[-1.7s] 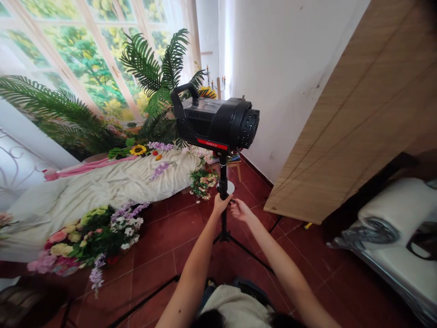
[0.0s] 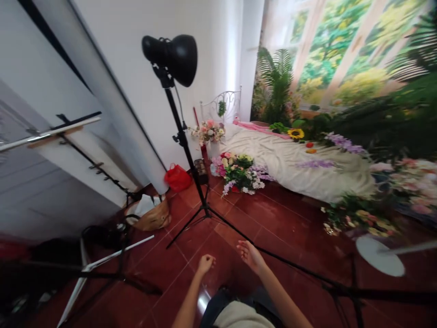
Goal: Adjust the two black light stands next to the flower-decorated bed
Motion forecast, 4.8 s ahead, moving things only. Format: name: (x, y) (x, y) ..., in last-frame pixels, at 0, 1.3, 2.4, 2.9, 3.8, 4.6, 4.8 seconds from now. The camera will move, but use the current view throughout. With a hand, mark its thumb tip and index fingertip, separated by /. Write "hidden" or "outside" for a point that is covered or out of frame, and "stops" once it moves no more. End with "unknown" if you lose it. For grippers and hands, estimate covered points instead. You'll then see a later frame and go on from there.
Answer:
left hand: (215, 256)/(215, 260) (193, 161)/(193, 164) stops

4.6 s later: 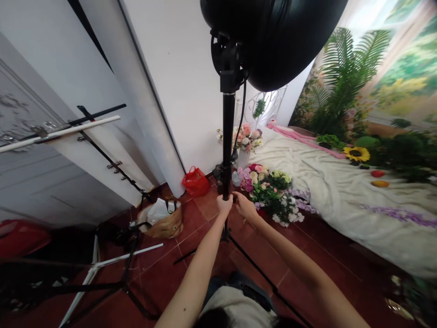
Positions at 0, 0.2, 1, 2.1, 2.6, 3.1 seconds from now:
black dome lamp on stand: (265, 27) (266, 23) (271, 22) (257, 104) (254, 118) (252, 121)
right hand: (237, 205)/(234, 195) (235, 201)/(232, 198) (221, 180)/(225, 164) (220, 189)/(222, 190) (221, 195)/(222, 193) (235, 198)/(235, 198)

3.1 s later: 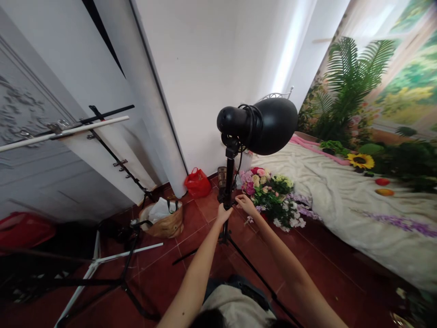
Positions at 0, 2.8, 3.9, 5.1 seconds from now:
left hand: (234, 208)/(232, 205) (233, 207)/(232, 206) outside unknown

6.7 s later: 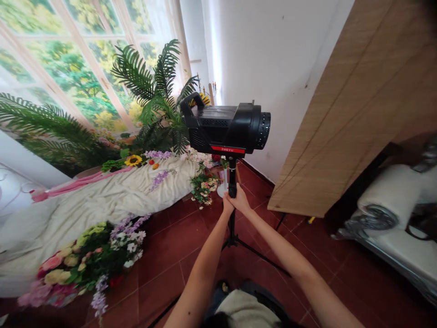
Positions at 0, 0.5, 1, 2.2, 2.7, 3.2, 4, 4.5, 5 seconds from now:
black ZHEYU studio light on stand: (228, 128) (230, 94) (232, 48) (226, 52) (225, 51) (223, 52) (210, 55) (228, 55) hidden
left hand: (232, 190)/(234, 194) (238, 195)/(237, 195) (238, 191)/(237, 198) (239, 190)/(238, 197) (240, 190)/(238, 196) (240, 190)/(239, 196) (243, 192)/(241, 195) (220, 282)/(220, 285) outside
right hand: (226, 194)/(230, 188) (225, 180)/(230, 174) (224, 165)/(229, 159) (243, 200)/(244, 204) (243, 200)/(243, 208) (242, 206)/(244, 205) (246, 203)/(246, 207) (244, 228)/(241, 230) outside

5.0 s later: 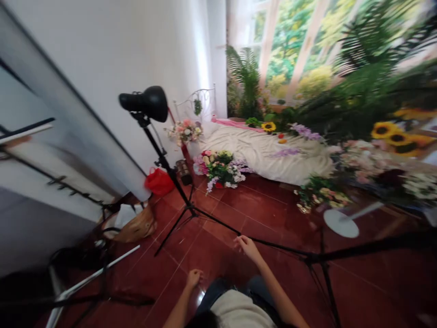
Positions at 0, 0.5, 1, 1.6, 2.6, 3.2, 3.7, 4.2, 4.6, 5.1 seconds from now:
black dome lamp on stand: (145, 103) (145, 103) (144, 106) (146, 106) (148, 106) (145, 106) (142, 105) (135, 90) (117, 56) (119, 57)
left hand: (202, 272)/(202, 274) (186, 238)/(187, 242) (169, 170)/(164, 169) (168, 166)/(168, 167) stops
right hand: (237, 237)/(235, 242) (193, 213)/(193, 216) (176, 172)/(173, 167) (173, 169)/(170, 167) (171, 169)/(170, 167) (174, 170)/(169, 167) (157, 165)/(159, 158) (148, 155)/(152, 152) (134, 134)/(140, 131) (141, 144)/(144, 137)

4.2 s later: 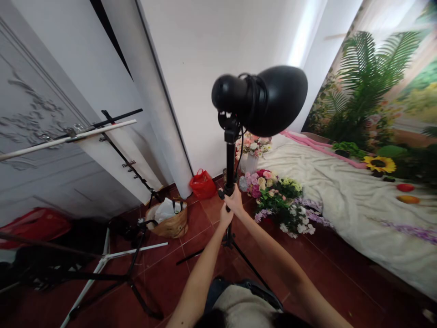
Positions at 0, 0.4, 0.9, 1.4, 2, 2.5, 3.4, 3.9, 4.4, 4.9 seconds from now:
black dome lamp on stand: (258, 98) (267, 22) (271, 25) (271, 24) (272, 24) (268, 30) (269, 23) (269, 30) (274, 26) outside
right hand: (222, 190)/(227, 186) (219, 165)/(227, 159) (223, 180)/(228, 167) (237, 202)/(235, 203) (241, 201)/(239, 198) (237, 199)/(236, 200) (239, 202)/(235, 204) (237, 203)/(236, 204) (232, 197)/(236, 208) (258, 285)/(254, 296)

